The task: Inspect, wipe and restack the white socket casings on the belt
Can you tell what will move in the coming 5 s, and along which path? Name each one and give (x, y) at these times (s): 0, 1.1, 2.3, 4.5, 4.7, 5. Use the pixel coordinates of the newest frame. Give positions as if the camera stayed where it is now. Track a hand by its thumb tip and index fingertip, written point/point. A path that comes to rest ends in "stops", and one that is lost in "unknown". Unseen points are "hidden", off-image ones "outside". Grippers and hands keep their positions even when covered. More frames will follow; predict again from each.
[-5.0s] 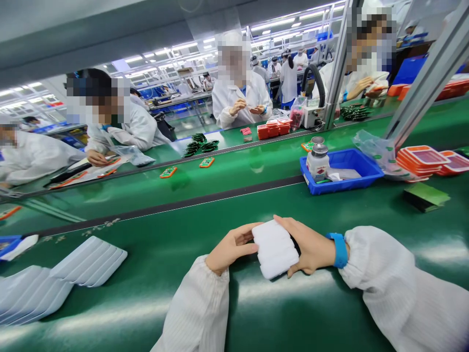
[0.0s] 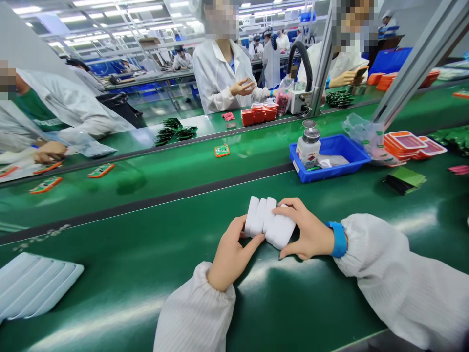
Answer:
stack of white socket casings: (270, 222) (266, 237) (267, 246) hidden (260, 233) (263, 237)
left hand: (262, 233)/(258, 218) (256, 242)/(255, 226) (273, 267)/(266, 221) unknown
right hand: (280, 261)/(272, 212) (278, 260)/(271, 227) (278, 262)/(270, 210) unknown

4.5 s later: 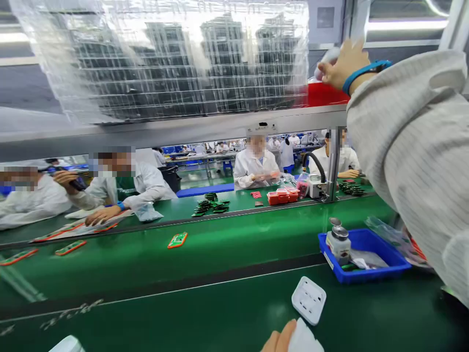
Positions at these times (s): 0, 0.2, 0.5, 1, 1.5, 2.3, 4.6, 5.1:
white socket casing: (309, 299) (309, 299) (309, 299) (308, 308) (319, 326) outside outside hidden
white socket casing: (327, 62) (321, 82) hidden hidden hidden hidden hidden hidden
right hand: (318, 68)/(343, 79) (312, 89)/(334, 75) (307, 278)/(298, 242) (326, 318)/(322, 319) (325, 333)/(317, 319) outside (340, 344)/(324, 332) (346, 340)/(326, 315)

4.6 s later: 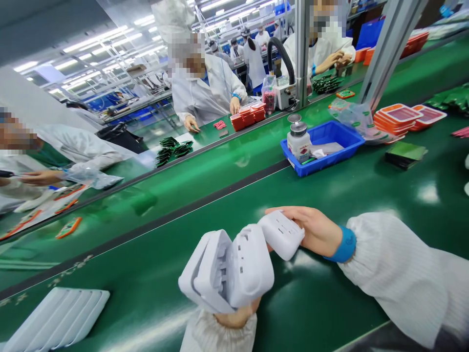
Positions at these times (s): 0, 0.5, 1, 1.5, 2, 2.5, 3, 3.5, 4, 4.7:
stack of white socket casings: hidden (264, 262) (265, 242) (266, 239) (266, 231) (274, 238) (278, 252) (278, 248) (281, 245) (277, 241)
right hand: (281, 215)/(269, 212) (282, 211)/(270, 200) (275, 261)/(265, 204) (279, 266)/(266, 202) (275, 234)/(268, 194) (291, 232)/(264, 210) (300, 256)/(262, 211) (298, 249)/(263, 207) (301, 244)/(264, 206) (298, 242)/(262, 207)

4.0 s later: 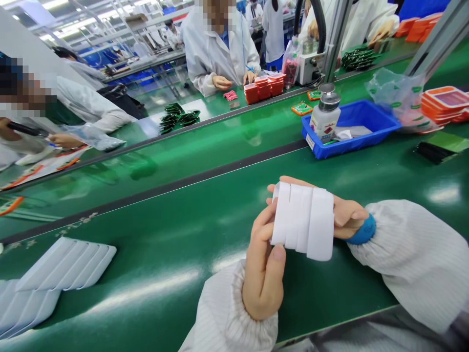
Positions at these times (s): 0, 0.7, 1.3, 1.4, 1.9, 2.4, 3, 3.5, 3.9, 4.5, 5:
stack of white socket casings: (303, 221) (300, 216) (299, 208) (306, 210) (330, 184) (375, 143) (309, 182) (297, 193) (296, 198) (292, 192) (287, 198)
white socket casing: hidden hidden (263, 200) (245, 185) hidden hidden hidden hidden hidden hidden hidden
left hand: (276, 246)/(287, 227) (277, 243)/(285, 219) (261, 229)/(264, 209) (239, 207)/(235, 187) unknown
right hand: (328, 222)/(282, 182) (325, 220)/(280, 183) (329, 203)/(298, 187) (318, 203)/(293, 184) outside (407, 138)/(384, 137) (321, 179)/(312, 158) (299, 209)/(303, 168) (294, 220)/(300, 163) (295, 217)/(302, 168) (301, 214)/(295, 178)

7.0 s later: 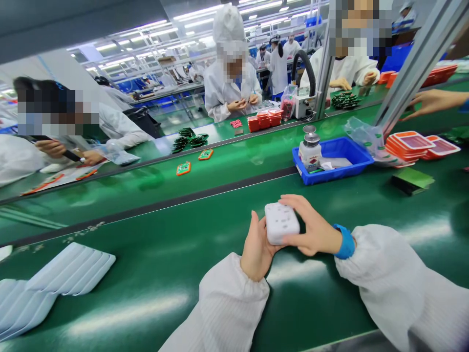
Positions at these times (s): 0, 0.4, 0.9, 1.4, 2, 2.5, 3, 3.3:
stack of white socket casings: (281, 223) (280, 227) (275, 223) (279, 225) (277, 220) (265, 218) (278, 226) (275, 227)
left hand: (256, 210)/(281, 209) (256, 210)/(281, 211) (287, 237)/(260, 205) (287, 239)/(272, 211) (286, 234)/(268, 206) (251, 206)/(265, 204) (265, 211)/(273, 210) (261, 211)/(273, 211)
right hand: (283, 235)/(280, 204) (292, 207)/(290, 191) (281, 253)/(283, 195) (292, 233)/(281, 203) (282, 242)/(277, 204) (288, 211)/(276, 201) (278, 248)/(276, 208) (289, 211)/(283, 199)

